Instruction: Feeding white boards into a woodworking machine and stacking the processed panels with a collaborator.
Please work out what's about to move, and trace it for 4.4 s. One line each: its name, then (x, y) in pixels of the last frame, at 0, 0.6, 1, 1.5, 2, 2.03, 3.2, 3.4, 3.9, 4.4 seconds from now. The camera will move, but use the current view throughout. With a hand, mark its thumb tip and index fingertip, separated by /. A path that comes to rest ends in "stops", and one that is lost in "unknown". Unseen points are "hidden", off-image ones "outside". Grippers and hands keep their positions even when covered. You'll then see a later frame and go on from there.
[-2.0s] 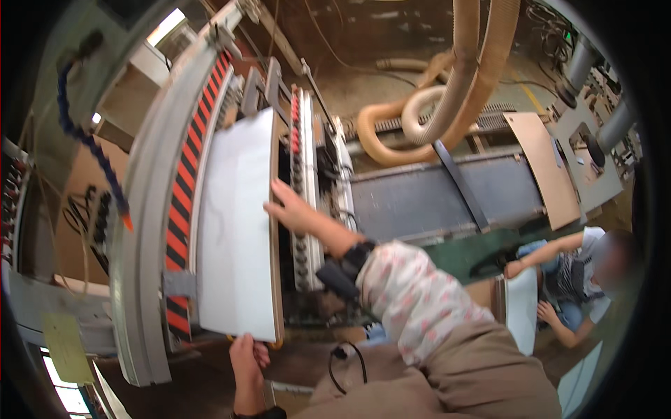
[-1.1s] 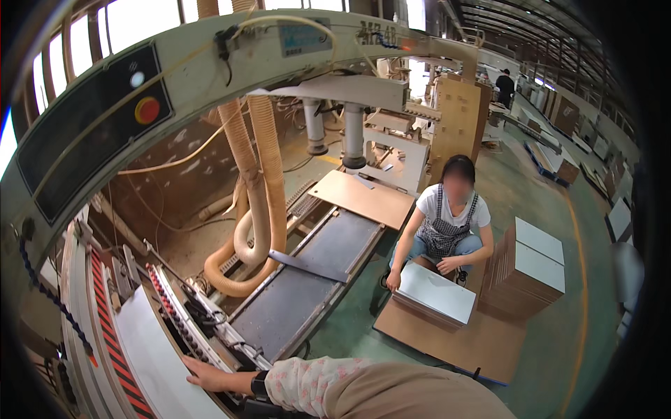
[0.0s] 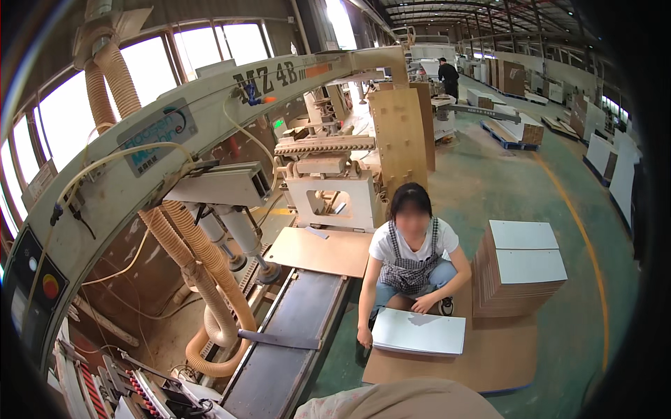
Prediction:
white board: (128, 410) (128, 410) (128, 410) (128, 410) outside outside outside outside outside hidden

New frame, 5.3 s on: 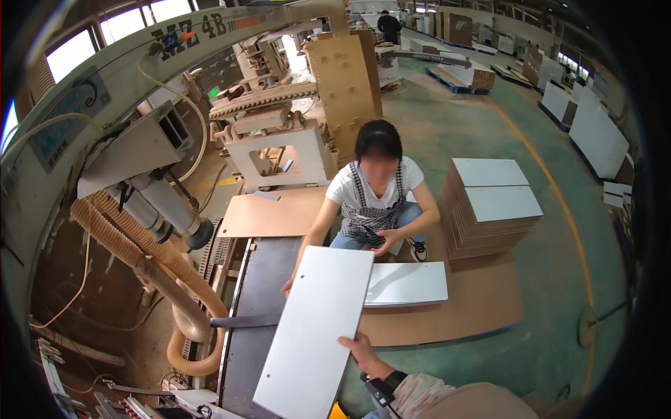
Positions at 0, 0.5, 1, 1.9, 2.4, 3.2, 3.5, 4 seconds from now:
bundle of white boards: (315, 330) (340, 290) stops
right hand: (340, 339)/(338, 334) (352, 306)/(345, 310) outside unknown

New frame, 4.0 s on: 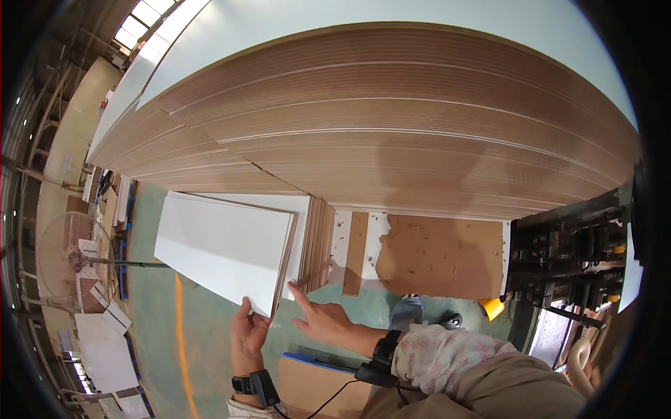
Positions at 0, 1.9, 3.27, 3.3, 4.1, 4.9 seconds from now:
left hand: (241, 297)/(255, 292) (572, 268)/(557, 257) (611, 260)/(607, 256) (613, 260)/(609, 257) (604, 308)/(609, 276) (614, 280)/(608, 282)

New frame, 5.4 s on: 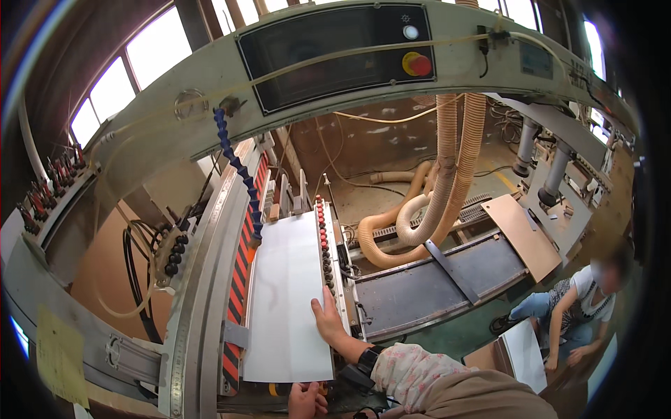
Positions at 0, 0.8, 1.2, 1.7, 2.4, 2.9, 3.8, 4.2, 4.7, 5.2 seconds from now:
bundle of white boards: (286, 299) (286, 294) (286, 294) (286, 294) (286, 294) (286, 294) (307, 286) (307, 283) (294, 284) (410, 292)
white board: hidden (289, 294) (289, 294) (290, 279) (298, 275) (268, 274) (296, 272) (297, 270) (280, 259) (292, 260)
left hand: (315, 383)/(318, 387) (362, 410)/(364, 415) (334, 334)/(322, 342) (316, 302)/(295, 304) (315, 298)/(298, 299) (266, 277)/(260, 276) (303, 293)/(290, 294) (302, 294)/(290, 294) (279, 281)/(269, 282) (293, 296)/(285, 297)

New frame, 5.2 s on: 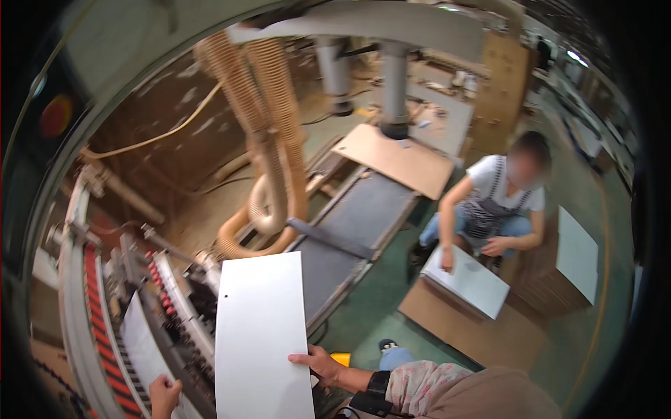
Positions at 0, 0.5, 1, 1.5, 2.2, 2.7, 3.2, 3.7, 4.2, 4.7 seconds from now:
bundle of white boards: (262, 337) (378, 266) (420, 260) (480, 245) stops
white board: (149, 356) (155, 361) (162, 367) (172, 374) (178, 385) (180, 411) stops
left hand: (176, 383)/(171, 388) (199, 363)/(186, 371) (315, 390)/(309, 401) (348, 410)/(342, 414) outside outside unknown
right hand: (291, 357)/(286, 351) (427, 294)/(423, 286) (473, 275)/(470, 270) (419, 300)/(420, 298) (201, 377)/(194, 350) outside outside unknown

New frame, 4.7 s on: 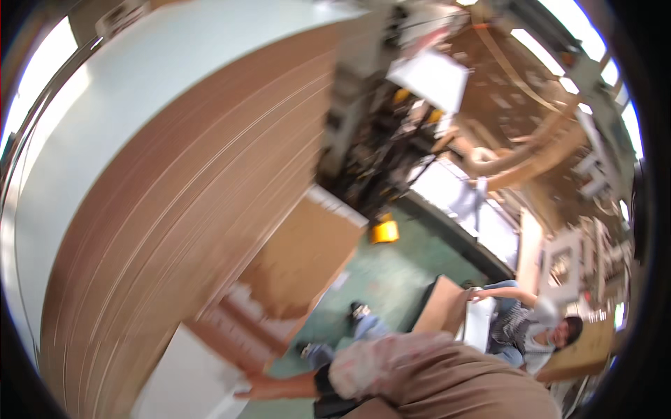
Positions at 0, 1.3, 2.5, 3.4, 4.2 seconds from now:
bundle of white boards: (189, 382) (332, 153) (386, 111) (395, 88) (401, 86)
left hand: outside (391, 218)/(395, 228) (371, 123)/(365, 138) (409, 91)/(397, 103) (430, 128)/(413, 104)
right hand: (234, 400)/(233, 377) (440, 180)/(418, 174) (453, 92)/(448, 96) (455, 78)/(452, 84) (452, 82)/(450, 85)

